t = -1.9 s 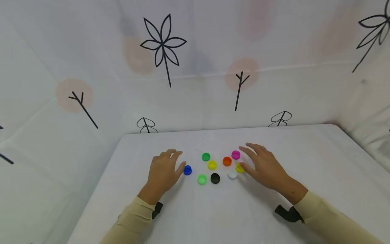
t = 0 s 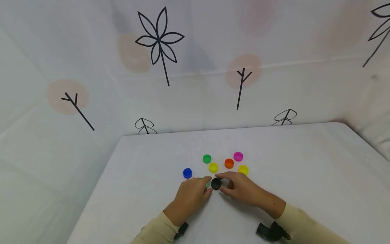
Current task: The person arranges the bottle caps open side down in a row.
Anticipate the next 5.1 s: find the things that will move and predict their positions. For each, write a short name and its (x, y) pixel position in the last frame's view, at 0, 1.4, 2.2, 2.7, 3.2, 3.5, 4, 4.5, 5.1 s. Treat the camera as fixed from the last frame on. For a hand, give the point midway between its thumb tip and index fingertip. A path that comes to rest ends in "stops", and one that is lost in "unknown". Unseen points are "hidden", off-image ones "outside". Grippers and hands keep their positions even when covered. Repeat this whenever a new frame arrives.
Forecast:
black bottle cap: (216, 184) (216, 187) (216, 187) (217, 182) (217, 180) (216, 177) (216, 175) stops
left hand: (217, 186) (219, 188) (220, 188) (220, 185) (220, 182) (220, 179) (221, 177) stops
right hand: (223, 185) (223, 188) (224, 189) (224, 186) (223, 183) (223, 180) (223, 178) (224, 176) (223, 174)

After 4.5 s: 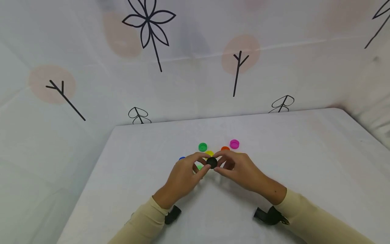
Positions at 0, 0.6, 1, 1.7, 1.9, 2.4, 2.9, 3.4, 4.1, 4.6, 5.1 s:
black bottle cap: (211, 163) (211, 163) (211, 165) (205, 176) (205, 181) (205, 190) (200, 188) (194, 186) stops
left hand: (216, 163) (216, 165) (215, 168) (209, 180) (209, 185) (210, 194) (205, 191) (197, 189) (195, 188) (195, 188) (199, 169)
right hand: (219, 166) (219, 164) (218, 167) (212, 180) (211, 185) (213, 192) (209, 189) (202, 188) (201, 187) (200, 187) (207, 173)

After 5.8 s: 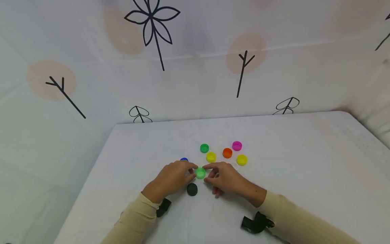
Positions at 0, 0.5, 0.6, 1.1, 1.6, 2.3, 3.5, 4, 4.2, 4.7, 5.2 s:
light green bottle cap: (200, 173) (202, 175) (202, 175) (202, 171) (201, 165) (204, 161) (204, 160) (204, 166) (203, 169) (203, 179) (203, 186)
left hand: (202, 174) (203, 175) (203, 174) (204, 171) (205, 165) (209, 162) (210, 161) (209, 170) (208, 173) (207, 183) (207, 190)
right hand: (208, 176) (209, 176) (209, 176) (209, 173) (208, 166) (210, 162) (209, 163) (209, 170) (209, 173) (210, 183) (211, 190)

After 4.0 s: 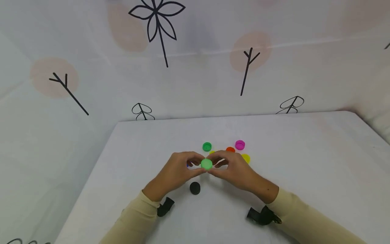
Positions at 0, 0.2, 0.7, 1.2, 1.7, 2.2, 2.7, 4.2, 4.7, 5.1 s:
light green bottle cap: (207, 164) (206, 167) (206, 177) (206, 184) stops
left hand: (212, 168) (210, 171) (209, 181) (210, 188) (210, 189) (210, 190) (210, 191) (192, 161) stops
right hand: (212, 167) (211, 171) (212, 181) (213, 188) (214, 188) (213, 188) (213, 188) (198, 161) (195, 160) (194, 161)

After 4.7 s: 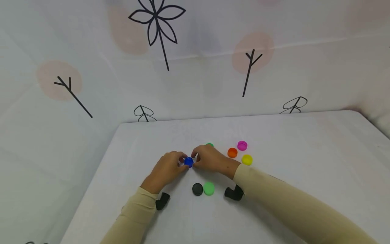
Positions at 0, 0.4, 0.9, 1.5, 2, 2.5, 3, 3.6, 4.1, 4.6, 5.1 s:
blue bottle cap: (189, 162) (189, 162) (189, 160) (192, 156) (194, 154) (202, 157) (215, 165) (221, 173) (220, 180) (219, 184) (220, 186)
left hand: (193, 163) (193, 164) (194, 162) (196, 154) (198, 152) (206, 157) (219, 168) (224, 176) (223, 182) (222, 186) (222, 188)
right hand: (197, 163) (196, 163) (196, 162) (197, 158) (200, 153) (210, 158) (221, 167) (227, 175) (226, 182) (227, 186) (227, 187)

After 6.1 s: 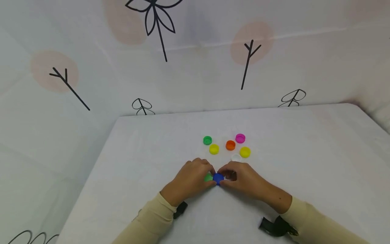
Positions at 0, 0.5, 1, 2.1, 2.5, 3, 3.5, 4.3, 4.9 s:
left hand: (220, 181) (218, 169) (215, 152) (215, 155) (214, 156) (217, 154) (218, 152) (219, 146) (218, 144)
right hand: (224, 179) (224, 176) (221, 152) (219, 156) (218, 158) (219, 153) (219, 149) (221, 145) (220, 145)

